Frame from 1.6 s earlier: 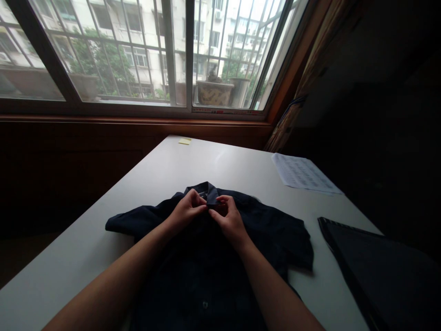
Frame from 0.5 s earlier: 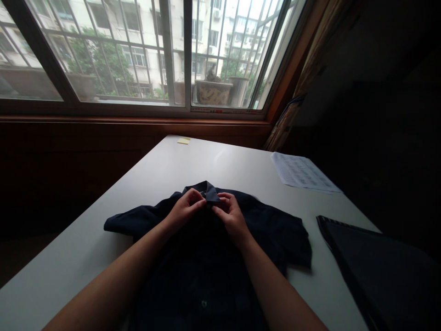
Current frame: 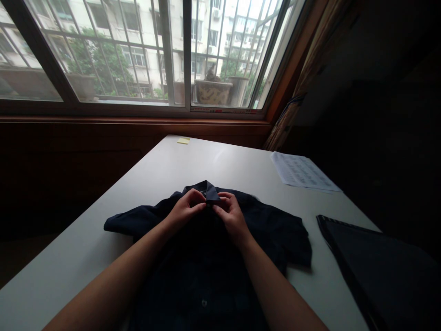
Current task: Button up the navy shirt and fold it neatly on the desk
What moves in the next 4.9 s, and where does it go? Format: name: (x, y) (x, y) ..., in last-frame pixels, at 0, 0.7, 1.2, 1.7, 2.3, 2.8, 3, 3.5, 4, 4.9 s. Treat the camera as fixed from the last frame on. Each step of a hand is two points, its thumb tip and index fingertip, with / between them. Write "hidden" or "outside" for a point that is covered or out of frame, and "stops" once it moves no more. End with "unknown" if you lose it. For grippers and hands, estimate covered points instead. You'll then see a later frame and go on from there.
left hand: (208, 205)/(205, 200) (207, 204)/(204, 200) (207, 204)/(204, 200) (209, 208)/(204, 201) (207, 205)/(205, 199) (206, 203)/(202, 197) (206, 203)/(202, 198) (205, 204)/(206, 199) (204, 202)/(204, 197) (200, 199)/(201, 195)

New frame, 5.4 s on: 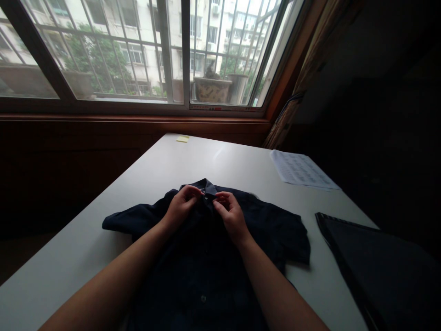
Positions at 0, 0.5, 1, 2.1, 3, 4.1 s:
left hand: (200, 197)/(201, 193) (207, 203)/(204, 195) (207, 204)/(205, 195) (204, 198)/(199, 194) (203, 199)/(201, 192) (192, 220)/(201, 220)
right hand: (215, 202)/(216, 196) (211, 207)/(213, 197) (214, 204)/(215, 196) (216, 202)/(215, 208) (218, 215)/(214, 214) (221, 212)/(219, 211)

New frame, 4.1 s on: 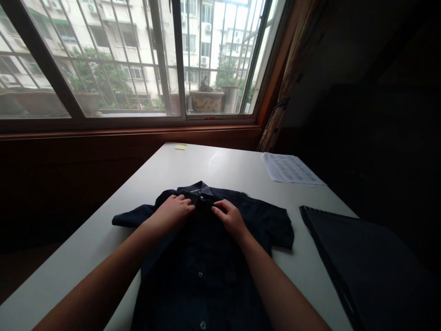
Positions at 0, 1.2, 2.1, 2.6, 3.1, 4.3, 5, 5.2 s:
left hand: (190, 215)/(197, 215) (198, 217)/(203, 215) (198, 217)/(203, 217) (200, 216)/(202, 218) stops

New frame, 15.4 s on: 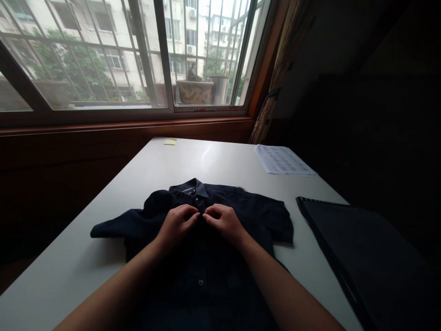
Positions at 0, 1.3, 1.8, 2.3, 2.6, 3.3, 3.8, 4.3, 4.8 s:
left hand: (200, 215)/(200, 215) (197, 210)/(197, 209) (196, 213)/(197, 208) (192, 214)/(195, 211) (191, 214)/(195, 211) (191, 211)/(193, 209) (191, 211)/(194, 210) (195, 223)/(202, 221) (196, 244)/(209, 244)
right hand: (204, 216)/(204, 217) (202, 218)/(202, 217) (206, 213)/(203, 214) (202, 219)/(196, 214) (202, 220)/(196, 215) (208, 229)/(203, 222) (206, 251)/(208, 237) (214, 233)/(209, 233) (215, 231)/(213, 234)

